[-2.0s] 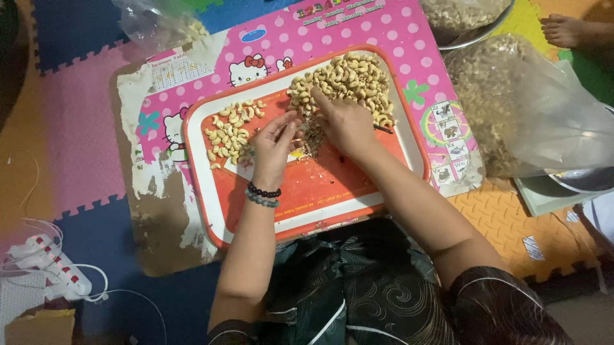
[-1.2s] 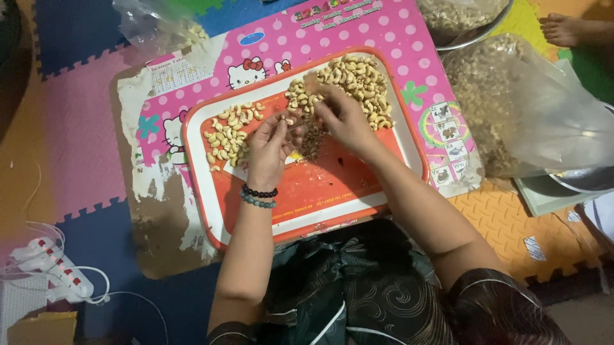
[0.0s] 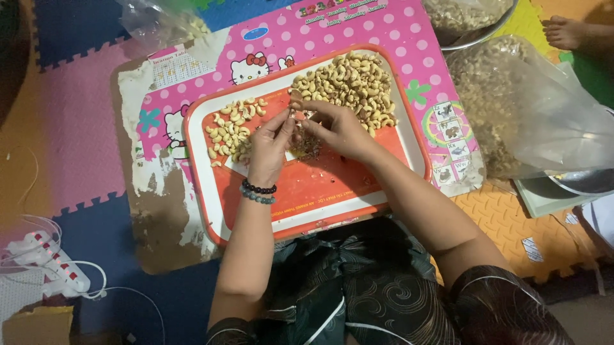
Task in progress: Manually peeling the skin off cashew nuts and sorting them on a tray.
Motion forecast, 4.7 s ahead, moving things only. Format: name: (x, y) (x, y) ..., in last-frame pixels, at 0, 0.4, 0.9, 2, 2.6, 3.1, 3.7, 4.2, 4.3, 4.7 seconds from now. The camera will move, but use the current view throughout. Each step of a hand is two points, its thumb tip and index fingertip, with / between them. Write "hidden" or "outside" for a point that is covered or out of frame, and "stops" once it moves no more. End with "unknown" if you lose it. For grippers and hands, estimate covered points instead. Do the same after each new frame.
small dark peeling knife: (319, 118) (321, 124) (338, 123) (321, 122) (322, 122) (338, 126) (321, 127) (318, 123) (317, 122) (320, 126)
left hand: (293, 117)/(290, 109) (290, 119)/(291, 115) (292, 118)/(296, 114) (288, 118)/(288, 113) (291, 121)/(290, 113) (290, 124)/(288, 117) (292, 126)/(292, 121) (285, 116)/(284, 112) stops
right hand: (303, 123)/(295, 107) (308, 124)/(297, 112) (310, 119)/(296, 115) (303, 124)/(294, 110) (306, 123)/(298, 111) (310, 122)/(302, 119) (311, 129)/(300, 114) (304, 126)/(295, 116) stops

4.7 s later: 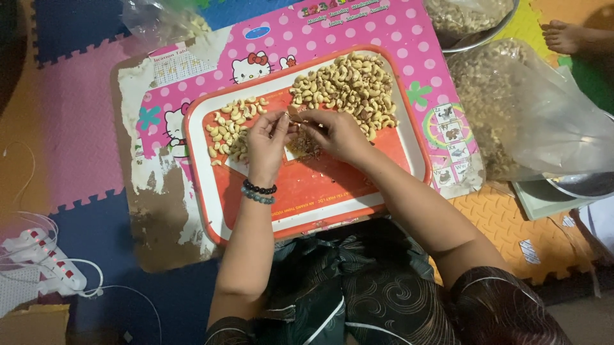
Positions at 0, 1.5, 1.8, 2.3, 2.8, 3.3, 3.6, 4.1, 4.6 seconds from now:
small dark peeling knife: (320, 126) (319, 121) (318, 121) (324, 124) (338, 124) (326, 123) (319, 121) (322, 122) (319, 119)
left hand: (284, 117)/(285, 114) (293, 119)/(288, 109) (294, 120)/(289, 110) (295, 119)/(292, 114) (301, 115)/(302, 115) (298, 121)/(295, 114) (303, 122)/(293, 111) (296, 121)/(292, 114) (286, 116)/(294, 117)
right hand: (307, 128)/(297, 117) (302, 123)/(295, 105) (301, 123)/(295, 105) (309, 122)/(296, 107) (312, 117)/(300, 111) (312, 121)/(302, 109) (304, 125)/(297, 106) (310, 122)/(300, 111) (303, 118)/(297, 106)

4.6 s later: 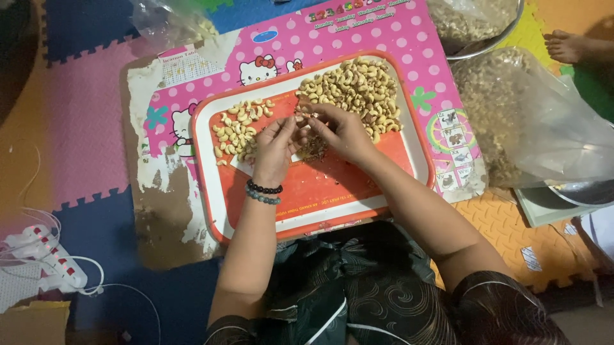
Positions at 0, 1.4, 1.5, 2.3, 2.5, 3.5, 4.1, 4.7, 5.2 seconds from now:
small dark peeling knife: (324, 121) (328, 127) (332, 128) (324, 123) (327, 125) (378, 115) (327, 115) (326, 122) (330, 125)
left hand: (292, 118)/(299, 119) (295, 119)/(295, 112) (299, 118)/(297, 111) (296, 118)/(293, 114) (297, 119)/(294, 115) (284, 118)/(281, 107) (304, 121)/(307, 115) (301, 123)/(298, 112) (303, 124)/(302, 117)
right hand: (309, 120)/(303, 108) (314, 128)/(305, 118) (315, 126)/(305, 118) (312, 125)/(305, 111) (318, 125)/(306, 114) (349, 112)/(348, 81) (312, 125)/(314, 91) (313, 124)/(305, 107) (315, 127)/(308, 116)

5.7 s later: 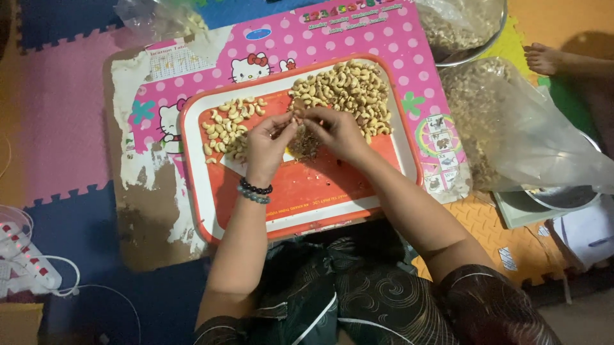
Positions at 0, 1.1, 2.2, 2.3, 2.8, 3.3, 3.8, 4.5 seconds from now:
right hand: (306, 123)/(299, 115) (303, 125)/(299, 113) (309, 118)/(303, 107) (305, 121)/(300, 108) (306, 117)/(300, 107) (302, 123)/(299, 111) (309, 115)/(300, 105) (300, 121)/(297, 102)

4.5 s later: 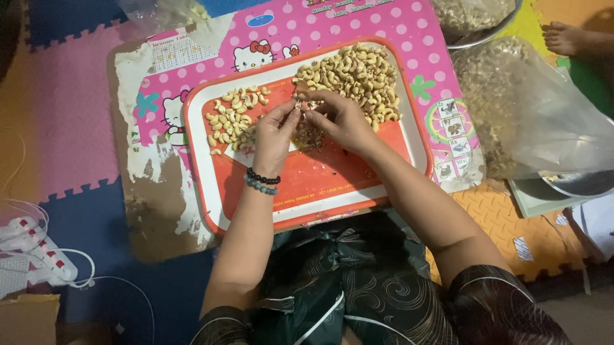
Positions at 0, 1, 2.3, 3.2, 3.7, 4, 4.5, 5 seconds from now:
small dark peeling knife: (324, 109) (323, 113) (321, 110) (320, 113) (321, 111) (323, 115) (343, 120) (323, 112)
right hand: (305, 113)/(302, 93) (308, 113)/(302, 99) (307, 110)/(300, 97) (304, 115)/(299, 97) (305, 117)/(302, 101) (310, 116)/(305, 105) (316, 111)/(304, 106) (306, 117)/(302, 100)

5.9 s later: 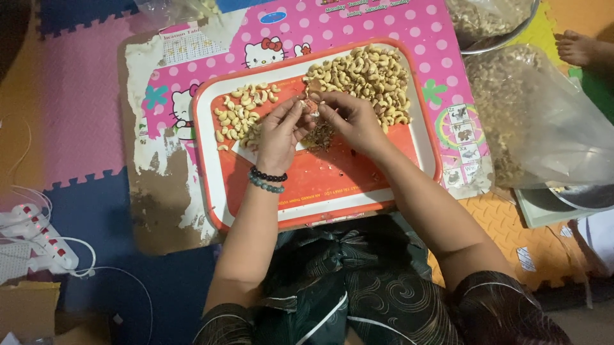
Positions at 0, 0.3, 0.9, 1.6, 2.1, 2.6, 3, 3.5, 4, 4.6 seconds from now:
small dark peeling knife: (334, 110) (332, 112) (335, 109) (375, 106) (342, 101) (336, 110) (334, 112) (336, 112) (398, 95) (344, 99)
cashew nut: hidden hidden hidden hidden (323, 102) (308, 100) (311, 105) (314, 108) hidden hidden
left hand: (298, 102)/(303, 99) (300, 103)/(304, 105) (302, 102)/(308, 108) (255, 100)/(237, 92) (317, 114)/(314, 94) (309, 108)/(305, 95) (309, 109)/(306, 102) (312, 110)/(310, 105) (275, 103)/(254, 80) (317, 112)/(313, 94)
right hand: (320, 109)/(316, 98) (316, 114)/(313, 100) (317, 105)/(314, 95) (347, 94)/(342, 59) (323, 109)/(327, 65) (320, 107)/(317, 94) (321, 110)/(314, 96) (325, 110)/(318, 99) (385, 88)/(391, 49) (326, 108)/(332, 71)

